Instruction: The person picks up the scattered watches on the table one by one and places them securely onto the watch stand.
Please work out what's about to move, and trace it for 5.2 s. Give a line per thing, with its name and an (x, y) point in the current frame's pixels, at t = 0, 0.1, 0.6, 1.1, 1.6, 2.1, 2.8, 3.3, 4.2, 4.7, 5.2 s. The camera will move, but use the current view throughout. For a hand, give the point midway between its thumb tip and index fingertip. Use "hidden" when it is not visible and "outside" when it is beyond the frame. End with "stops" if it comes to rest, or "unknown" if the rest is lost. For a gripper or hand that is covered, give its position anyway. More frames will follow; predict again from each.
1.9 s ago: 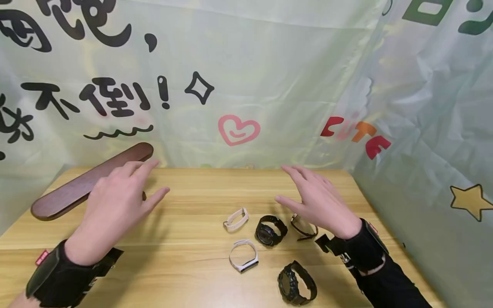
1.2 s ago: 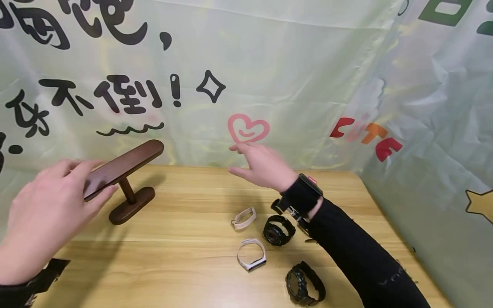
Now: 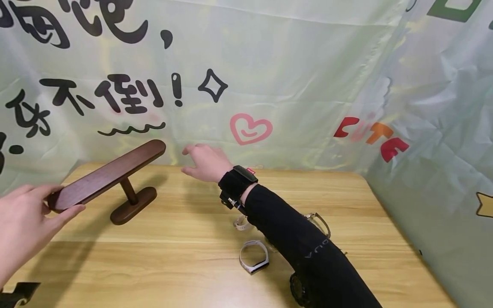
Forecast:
dark wooden T-shaped watch stand: (118, 174) (118, 174) (139, 170) (160, 169) (190, 167) (220, 167) (245, 173) stops
left hand: (80, 194) (82, 194) (100, 192) (120, 185) (151, 176) (183, 170) (209, 170) stops
right hand: (185, 162) (185, 161) (190, 154) (204, 154) (234, 158) (265, 165) (294, 174) (296, 177) (298, 179) (298, 198) (288, 221)

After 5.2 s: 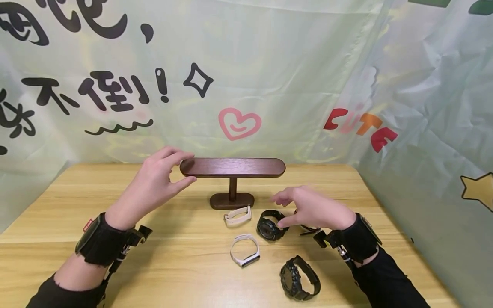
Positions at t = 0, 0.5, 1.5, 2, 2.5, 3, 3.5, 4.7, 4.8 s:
black round digital sports watch: (271, 226) (272, 226) (270, 223) (269, 220) (266, 220) (258, 219) (252, 222) (247, 210) (246, 209)
left hand: (197, 168) (203, 173) (221, 193) (227, 197) (238, 208) (247, 216) (254, 224) (247, 214) (248, 213)
right hand: (278, 214) (282, 235) (281, 231) (282, 226) (280, 225) (274, 226) (268, 230) (271, 211) (271, 210)

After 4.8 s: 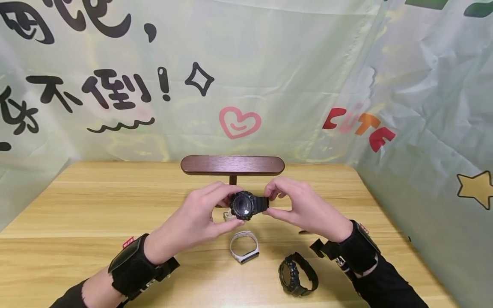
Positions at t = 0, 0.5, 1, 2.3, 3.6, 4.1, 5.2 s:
black round digital sports watch: (246, 205) (245, 202) (247, 202) (249, 210) (253, 220) (256, 223) (230, 191)
left hand: (247, 209) (248, 206) (249, 206) (249, 213) (259, 226) (261, 228) (233, 195)
right hand: (270, 207) (268, 201) (270, 200) (270, 203) (266, 205) (266, 206) (285, 173)

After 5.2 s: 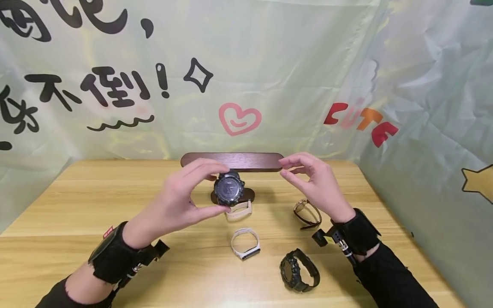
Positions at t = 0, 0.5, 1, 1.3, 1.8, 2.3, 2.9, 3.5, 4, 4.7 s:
black round digital sports watch: (229, 188) (205, 170) (190, 161) (179, 155) (165, 151) (169, 154) (180, 158) (191, 161) (200, 162) (211, 162)
left hand: (233, 192) (208, 174) (193, 165) (181, 158) (169, 155) (174, 158) (185, 163) (196, 166) (205, 167) (217, 168)

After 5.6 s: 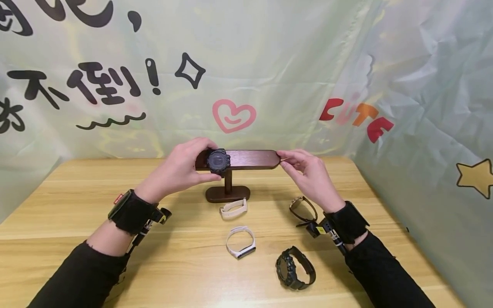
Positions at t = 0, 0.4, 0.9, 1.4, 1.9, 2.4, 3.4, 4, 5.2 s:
left hand: (222, 166) (224, 166) (226, 167) (226, 166) (224, 166) (224, 166) (223, 165) (224, 167) (237, 185)
right hand: (284, 159) (283, 159) (283, 160) (283, 161) (283, 162) (283, 163) (284, 169) (280, 182) (276, 209)

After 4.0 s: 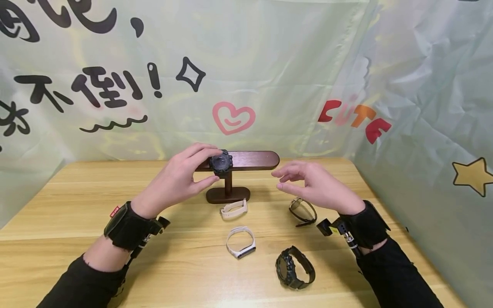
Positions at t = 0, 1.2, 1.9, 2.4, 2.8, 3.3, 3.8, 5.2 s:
white fitness band with black screen: (241, 243) (241, 243) (241, 243) (241, 243) (241, 243) (241, 243) (242, 243) (247, 233)
left hand: (224, 167) (237, 185) (245, 209) (243, 229) (247, 241) (244, 239) (242, 244) (254, 236)
right hand: (279, 182) (275, 209) (271, 216) (268, 223) (266, 227) (264, 233) (262, 237) (263, 232)

